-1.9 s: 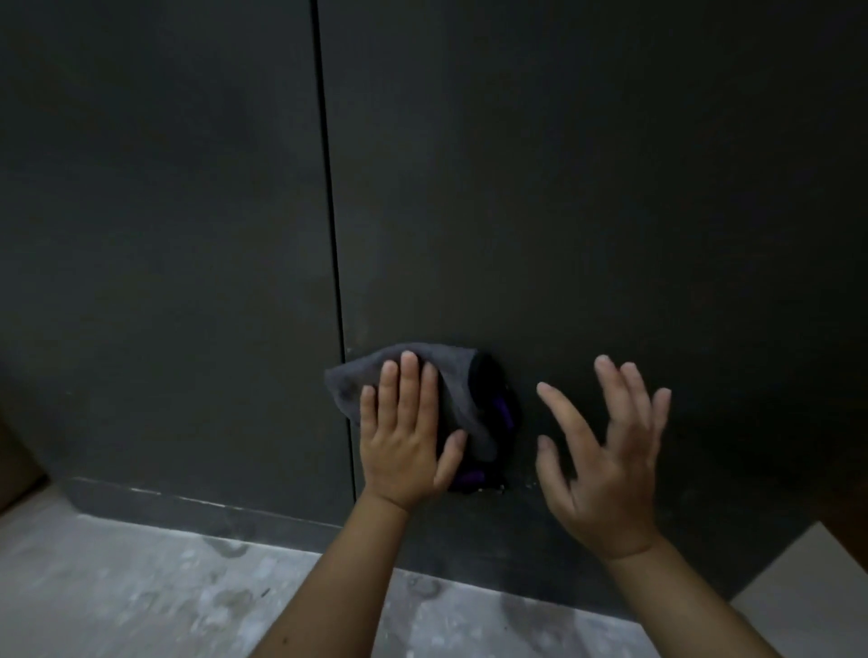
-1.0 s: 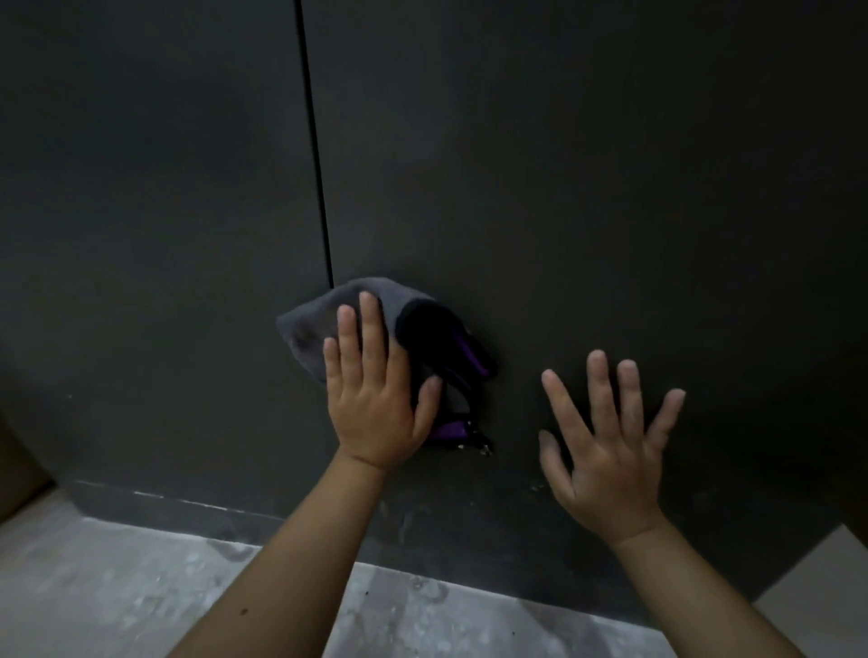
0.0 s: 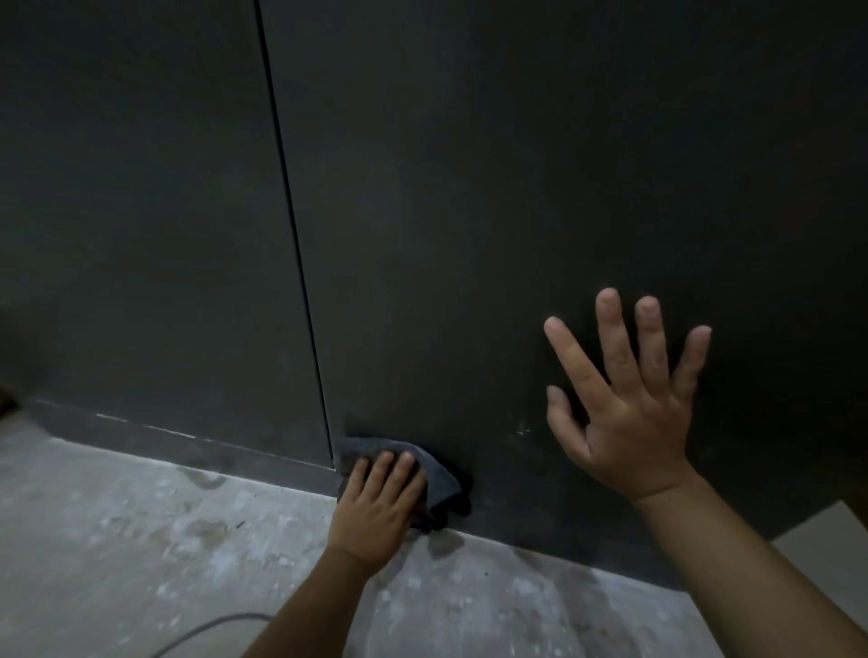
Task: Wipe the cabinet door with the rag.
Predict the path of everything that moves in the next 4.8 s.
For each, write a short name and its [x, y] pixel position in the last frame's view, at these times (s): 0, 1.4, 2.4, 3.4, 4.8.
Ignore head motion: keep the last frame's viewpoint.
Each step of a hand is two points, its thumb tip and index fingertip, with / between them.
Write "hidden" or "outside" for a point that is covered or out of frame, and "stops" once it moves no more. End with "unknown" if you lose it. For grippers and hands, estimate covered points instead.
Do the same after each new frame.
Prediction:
gray and purple rag: [404, 478] [532, 502] [629, 496] [756, 487] [557, 439]
left hand: [425, 497]/[419, 446] [546, 520]/[583, 491] [645, 520]/[707, 489] [688, 533]/[724, 477] [474, 445]/[483, 361]
right hand: [554, 368]/[556, 307] [724, 448]/[723, 386] [776, 509]/[798, 469] [726, 507]/[807, 470] [501, 442]/[481, 412]

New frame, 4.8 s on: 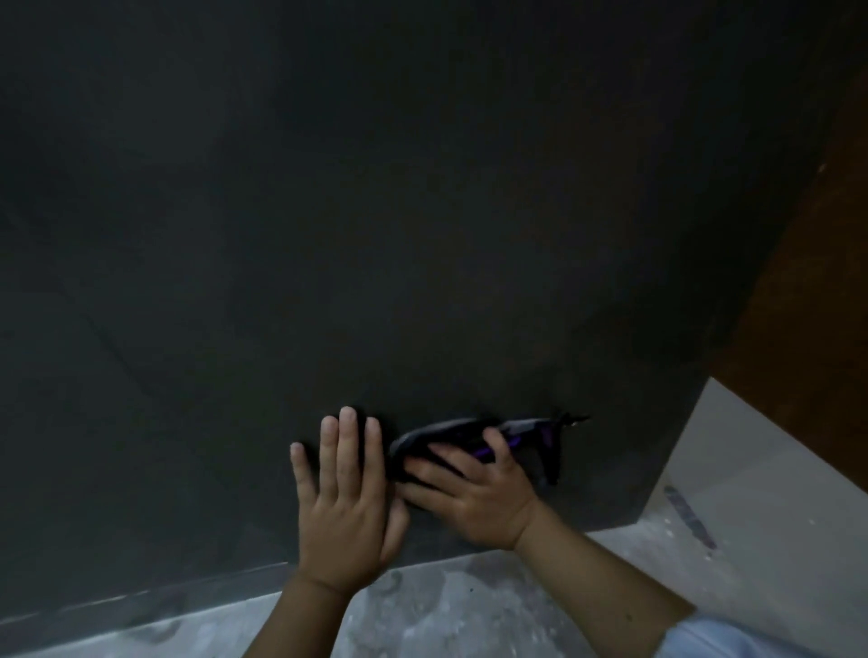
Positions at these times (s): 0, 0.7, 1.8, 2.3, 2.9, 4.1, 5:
gray and purple rag: [475, 446] [647, 461] [569, 438] [610, 397] [492, 495] [334, 578] [302, 520]
left hand: [400, 487]/[372, 413] [514, 545]/[530, 470] [479, 520]/[483, 446] [435, 520]/[433, 441] [385, 560]/[374, 481] [267, 621]/[256, 542] [237, 590]/[212, 510]
right hand: [427, 471]/[402, 450] [617, 485]/[605, 440] [519, 457]/[509, 415] [541, 391]/[592, 346] [462, 539]/[432, 486] [306, 639]/[291, 573] [269, 555]/[252, 501]

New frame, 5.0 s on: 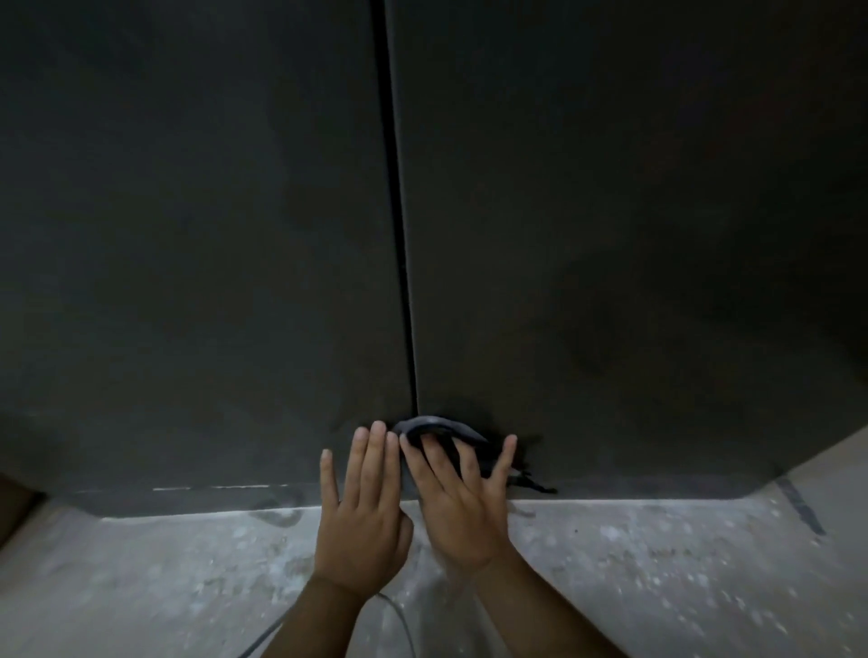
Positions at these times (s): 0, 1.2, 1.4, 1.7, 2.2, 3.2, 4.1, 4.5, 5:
gray and purple rag: [458, 449] [498, 150] [553, 172] hidden [629, 98] hidden hidden hidden hidden
left hand: [398, 502]/[387, 428] [358, 289]/[308, 81] [377, 263]/[352, 28] [402, 108]/outside [423, 75]/outside unknown
right hand: [423, 476]/[412, 424] [411, 194]/[373, 67] [482, 215]/[427, 113] unknown

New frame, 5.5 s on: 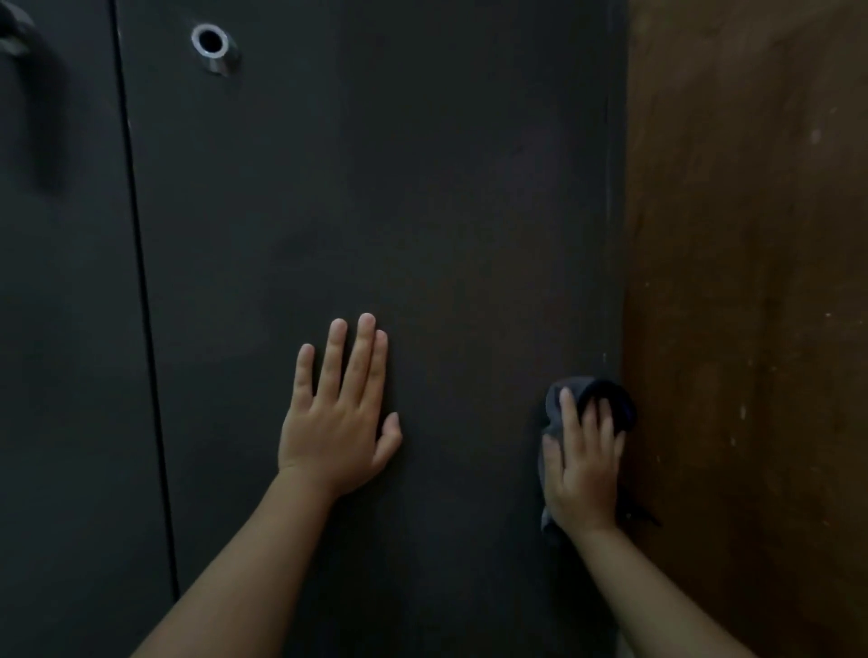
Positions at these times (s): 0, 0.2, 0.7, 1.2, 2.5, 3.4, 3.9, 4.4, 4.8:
gray and purple rag: [587, 434] [593, 328] [516, 299] [297, 301] outside [242, 385] [248, 539] [346, 386] [302, 645]
left hand: [392, 409]/[373, 332] [391, 411]/[372, 332] [302, 379]/[273, 302] [178, 395]/[151, 312] outside [88, 526]/[75, 431] [140, 511]/[119, 413] [190, 506]/[167, 415] [198, 522]/[173, 432]
right hand: [542, 422]/[558, 390] [560, 306]/[580, 270] [462, 293]/[481, 245] [238, 329]/[225, 270] outside [231, 390]/[218, 359] [205, 575]/[165, 558] [319, 385]/[312, 345] outside

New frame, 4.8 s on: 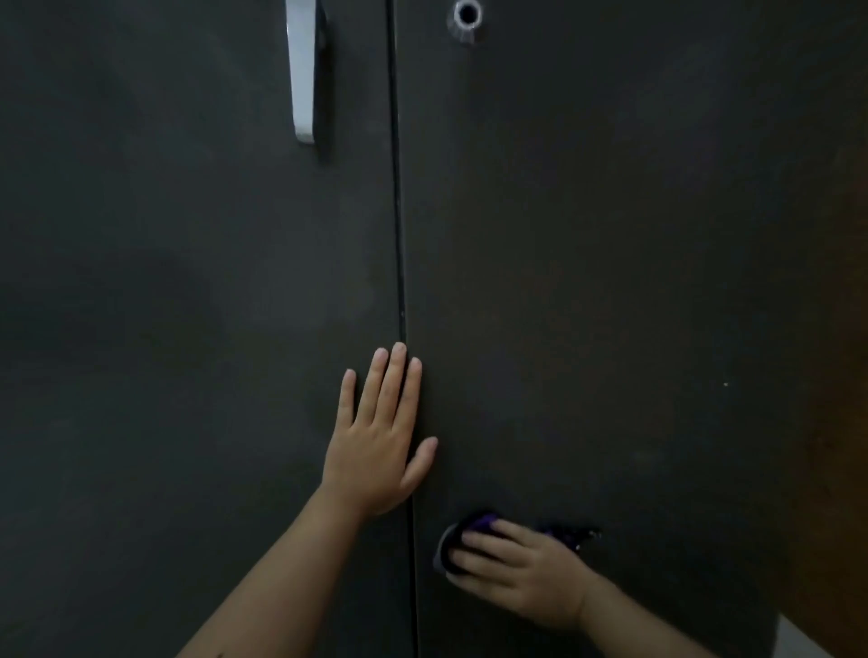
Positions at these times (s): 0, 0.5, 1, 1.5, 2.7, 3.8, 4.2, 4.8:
gray and purple rag: [491, 545] [550, 437] [534, 586] [521, 643] [707, 566] outside outside outside
left hand: [431, 433]/[408, 360] [449, 525]/[429, 451] [450, 591]/[436, 517] [454, 623]/[444, 548] [587, 644]/[574, 569] outside/[650, 625] outside/[653, 648] outside
right hand: [483, 564]/[453, 557] [534, 442]/[516, 413] [534, 598]/[501, 579] outside/[477, 646] [693, 570]/[675, 531] outside/[721, 650] outside outside

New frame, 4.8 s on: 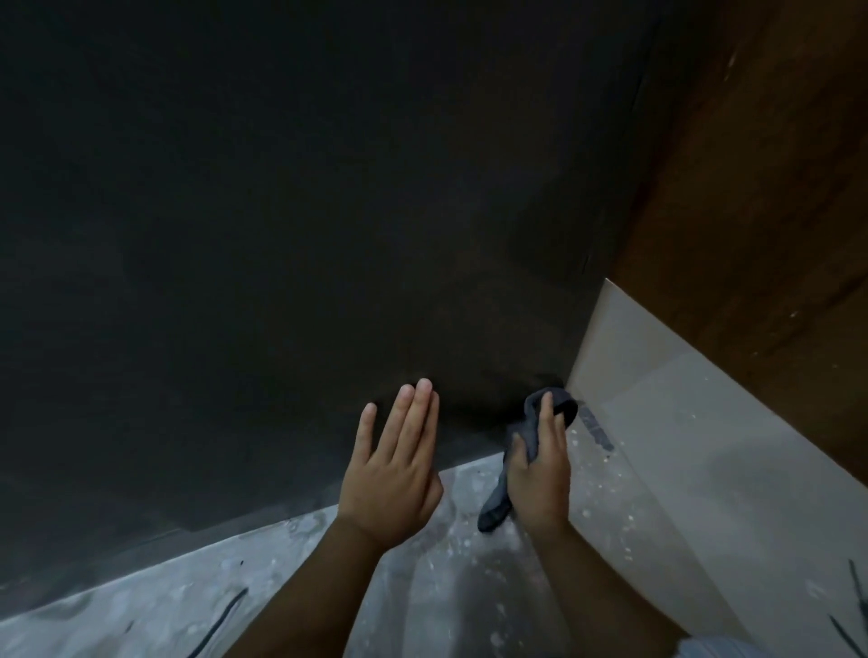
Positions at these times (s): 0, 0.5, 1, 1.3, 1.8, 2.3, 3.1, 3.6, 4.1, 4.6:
gray and purple rag: [536, 437] [418, 470] [401, 457] [454, 430] [402, 447] [364, 476] [291, 473] [243, 464] [313, 491] [300, 489]
left hand: [435, 462]/[428, 393] [348, 486]/[330, 417] [313, 459]/[306, 413] [310, 450]/[310, 414] [276, 462]/[289, 424] [236, 474]/[253, 438] [154, 513]/[92, 470] [146, 522]/[91, 474] [149, 531]/[93, 474] [103, 573]/[87, 497]
right hand: [515, 429]/[548, 388] [389, 474]/[425, 432] [375, 490]/[387, 433] [435, 463]/[437, 409] [391, 480]/[361, 442] [340, 526]/[299, 485] [264, 486]/[228, 473] [187, 489]/[152, 476] [288, 539]/[283, 535] [289, 524]/[220, 500]

